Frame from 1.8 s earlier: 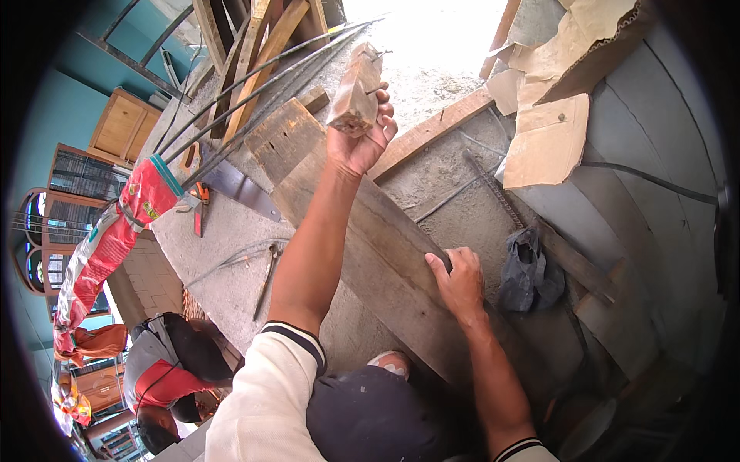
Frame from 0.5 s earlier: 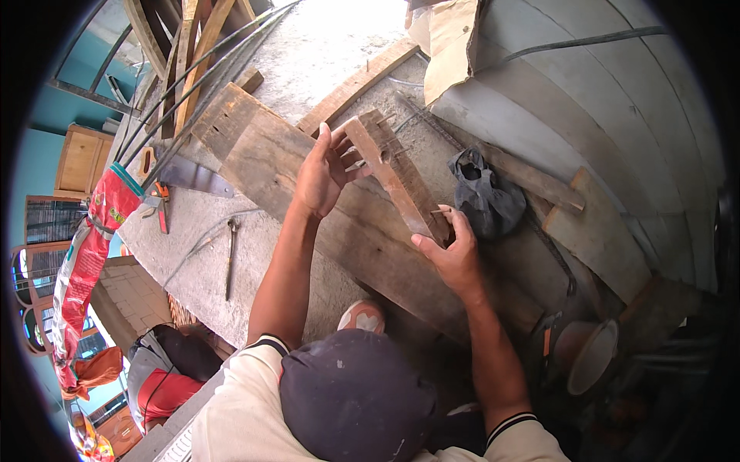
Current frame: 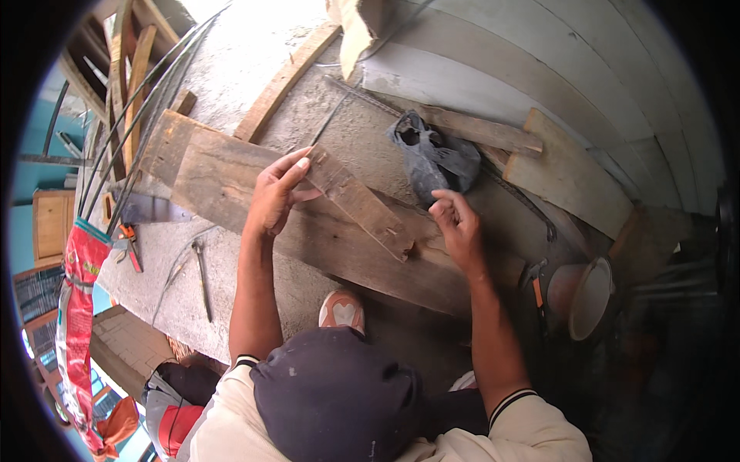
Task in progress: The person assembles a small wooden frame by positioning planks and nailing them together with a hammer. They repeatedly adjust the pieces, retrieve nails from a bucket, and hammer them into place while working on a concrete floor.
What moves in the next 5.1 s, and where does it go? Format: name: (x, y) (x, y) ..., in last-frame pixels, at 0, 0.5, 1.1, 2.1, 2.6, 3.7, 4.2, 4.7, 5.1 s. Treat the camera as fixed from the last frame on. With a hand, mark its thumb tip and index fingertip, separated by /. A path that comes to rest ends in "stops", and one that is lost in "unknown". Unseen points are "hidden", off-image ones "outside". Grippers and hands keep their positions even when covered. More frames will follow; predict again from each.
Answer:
short wooden block with protruding nails: (358, 202) (375, 258) stops
short flat wooden slat: (480, 131) (480, 131) (489, 133) (485, 123) (263, 142) (230, 310) (230, 310) (247, 196) (345, 242)
rebar crowbar: (486, 169) (486, 169) (486, 170) (493, 191) (486, 184) (699, 239) (521, 322) (490, 287) (518, 267)
left hand: (306, 161)/(312, 150) (304, 160)/(303, 152) (467, 135)/(478, 114) (455, 113)/(459, 96) (267, 160)/(246, 155) (641, 137)/(596, 121) unknown
right hand: (434, 206)/(439, 194) (502, 173)/(491, 175) (502, 175)/(497, 178) (511, 203)/(521, 205) (515, 212)/(520, 199) unknown

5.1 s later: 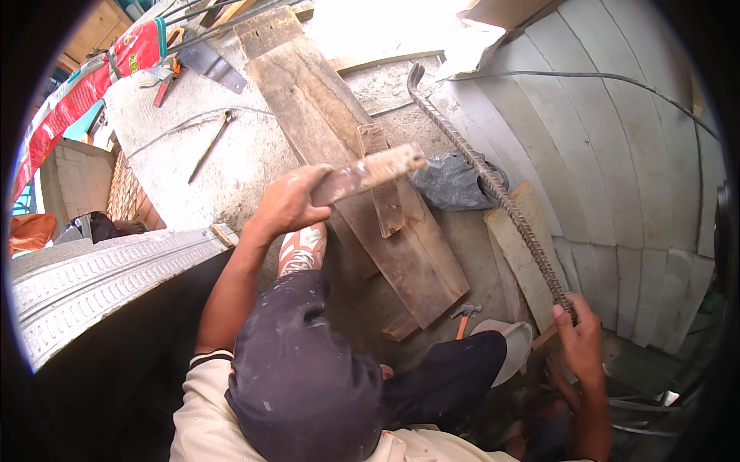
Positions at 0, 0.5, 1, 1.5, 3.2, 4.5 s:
short flat wooden slat: (368, 173) (388, 173) (383, 173) (385, 172) (381, 185) (383, 194)
rebar crowbar: (504, 202) (514, 202) (527, 153) (523, 152) (447, 244) (420, 284)
left hand: (324, 206)/(326, 167) (361, 211)/(358, 169) (364, 214)/(360, 172) (366, 215)/(362, 173) (346, 229)/(338, 194) (354, 235)/(341, 205)
right hand: (557, 308)/(559, 304) (616, 262)/(626, 258) (646, 178)/(670, 195) (654, 175)/(661, 167) (517, 348)/(523, 356) (467, 390)/(471, 398)

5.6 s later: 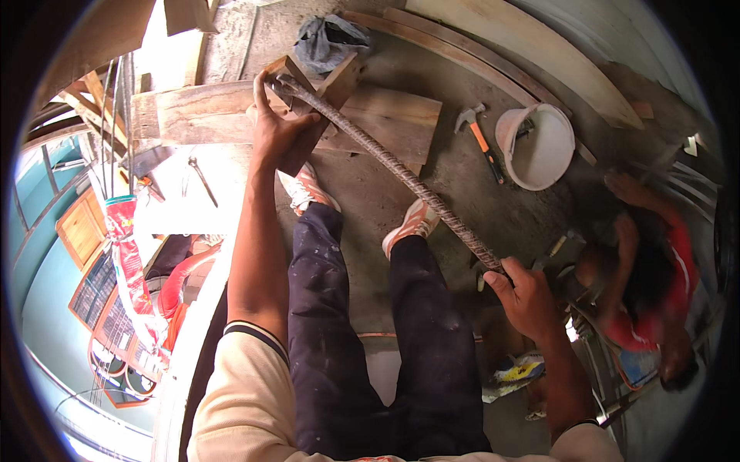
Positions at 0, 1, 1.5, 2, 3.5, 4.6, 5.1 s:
short wooden block with protruding nails: (294, 90) (362, 125) stops
short flat wooden slat: (320, 110) (375, 126) (363, 119) (362, 120) (423, 148) (396, 111) (396, 128)
rebar crowbar: (402, 176) (457, 188) (453, 212) (440, 196) (487, 188) (483, 187) (459, 180)
left hand: (313, 116)/(261, 72) (367, 146)/(348, 151) (371, 143)/(350, 148) (370, 154)/(356, 151) (398, 179)/(392, 149) (405, 144)/(407, 117) (425, 145)/(417, 118)
right hand: (487, 275)/(505, 280) (509, 269)/(521, 271) (505, 308)/(511, 303) (521, 304)/(525, 294) (550, 321)/(560, 305) (550, 323)/(560, 304) (551, 307)/(558, 284)

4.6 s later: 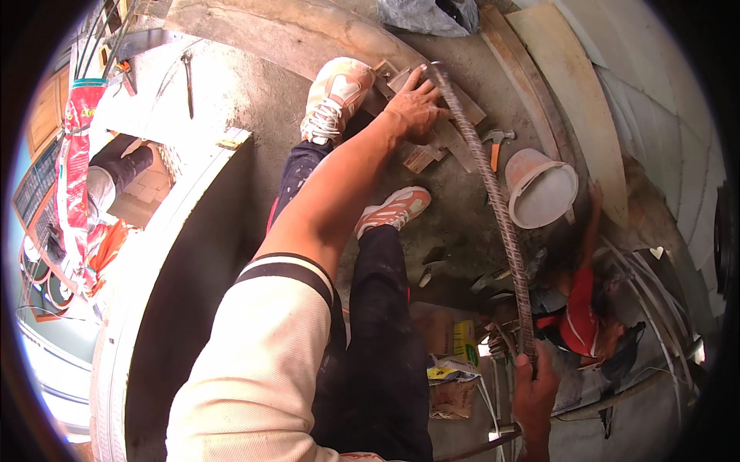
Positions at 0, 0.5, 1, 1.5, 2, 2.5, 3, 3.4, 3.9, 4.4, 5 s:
short flat wooden slat: (439, 99) (432, 116) (451, 126) (454, 124) (453, 122) (453, 122) (454, 125) (453, 127) (450, 126) (439, 122) (449, 127)
rebar crowbar: (503, 219) (489, 205) (516, 194) (522, 173) (518, 139) (520, 163) (516, 170) (505, 183) (519, 194) (524, 209) (515, 176)
left hand: (432, 135)/(446, 111) (452, 146)/(456, 116) (455, 135)/(464, 122) (458, 132)/(466, 115) (461, 133)/(467, 123) (460, 132)/(468, 119) (459, 138)/(469, 119) (454, 143)/(465, 122) (458, 139)/(465, 121) (452, 135)/(462, 120) (449, 142)/(461, 119)
right hand: (522, 359)/(530, 344) (538, 351)/(542, 332) (592, 361)/(593, 325) (649, 324)/(630, 296) (663, 303)/(638, 277) (653, 318)/(633, 292) (632, 315)/(614, 298) (578, 328)/(589, 300) (579, 319)/(589, 292) (568, 327)/(579, 296) (581, 289)/(589, 261)

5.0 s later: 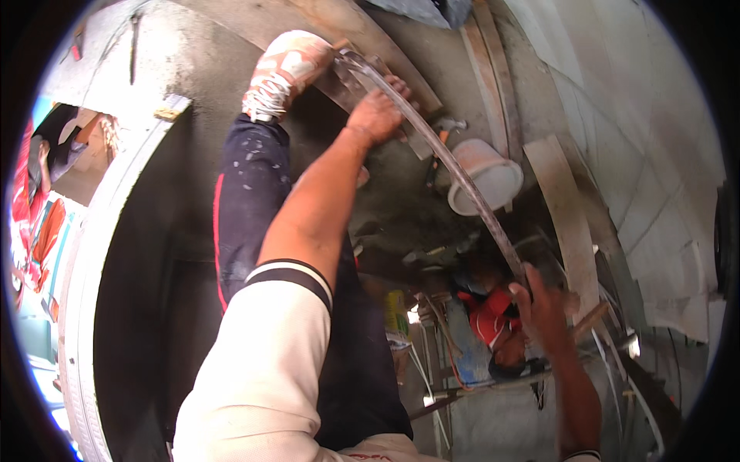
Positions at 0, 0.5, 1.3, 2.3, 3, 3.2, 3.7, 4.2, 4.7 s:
short wooden block with protruding nails: (355, 79) (355, 79) (355, 79) (355, 79) (355, 79) (355, 79) (375, 96) (371, 111) (369, 89)
short flat wooden slat: (399, 110) (392, 114) (382, 111) outside outside stops
rebar crowbar: (462, 179) (452, 176) (421, 160) (451, 190) (504, 48) (505, 44) (509, 69) stops
left hand: (397, 124)/(414, 104) (394, 133)/(412, 105) (388, 132)/(412, 106) outside (304, 34)/(314, 10) (329, 63)/(363, 34) (340, 73)/(357, 49) (383, 72)/(408, 48) (352, 107)/(364, 114)
right hand: (513, 289)/(524, 264) (504, 274)/(512, 276) (449, 245)/(459, 253) (422, 258)/(421, 266) (516, 99)/(531, 97) (516, 92)/(528, 88) (378, 147)/(416, 122) (350, 161)/(371, 138) (428, 157)/(442, 159)

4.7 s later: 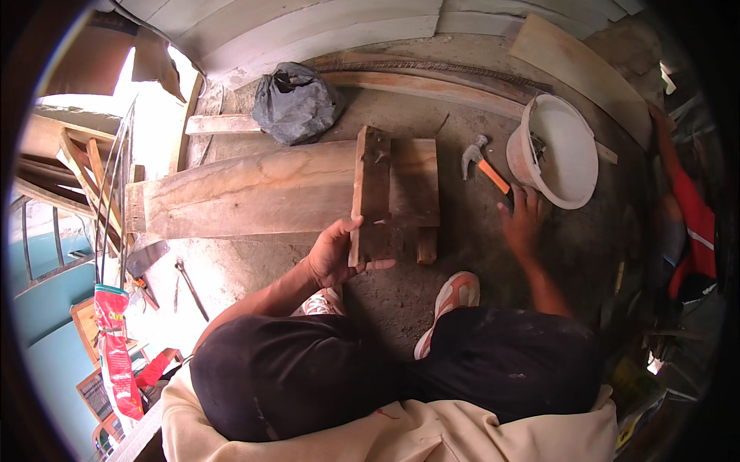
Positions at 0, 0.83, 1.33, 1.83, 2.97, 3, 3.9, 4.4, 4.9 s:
short wooden block with protruding nails: (371, 194) (383, 193) (372, 190) (365, 191) (364, 201) (364, 201) (415, 206) (422, 214) (446, 219)
claw hammer with orange and black handle: (494, 176) (460, 212) (470, 202) (478, 198) (462, 222) (462, 222) (499, 203) stops
left hand: (359, 213)/(390, 217) (390, 249)/(378, 243) (387, 241)/(379, 235) (386, 250)/(386, 244) (375, 254)/(401, 240) (375, 255)/(401, 240) (425, 283)/(420, 252) (434, 292)/(425, 254) (398, 247)/(387, 238)
right hand: (504, 202)/(515, 188) (474, 239)/(480, 230) (475, 232)/(484, 223) (476, 228)/(482, 223) (468, 254)/(469, 250) (468, 255)/(470, 250) (429, 270)/(428, 250) (421, 274)/(421, 245) (453, 262)/(443, 247)

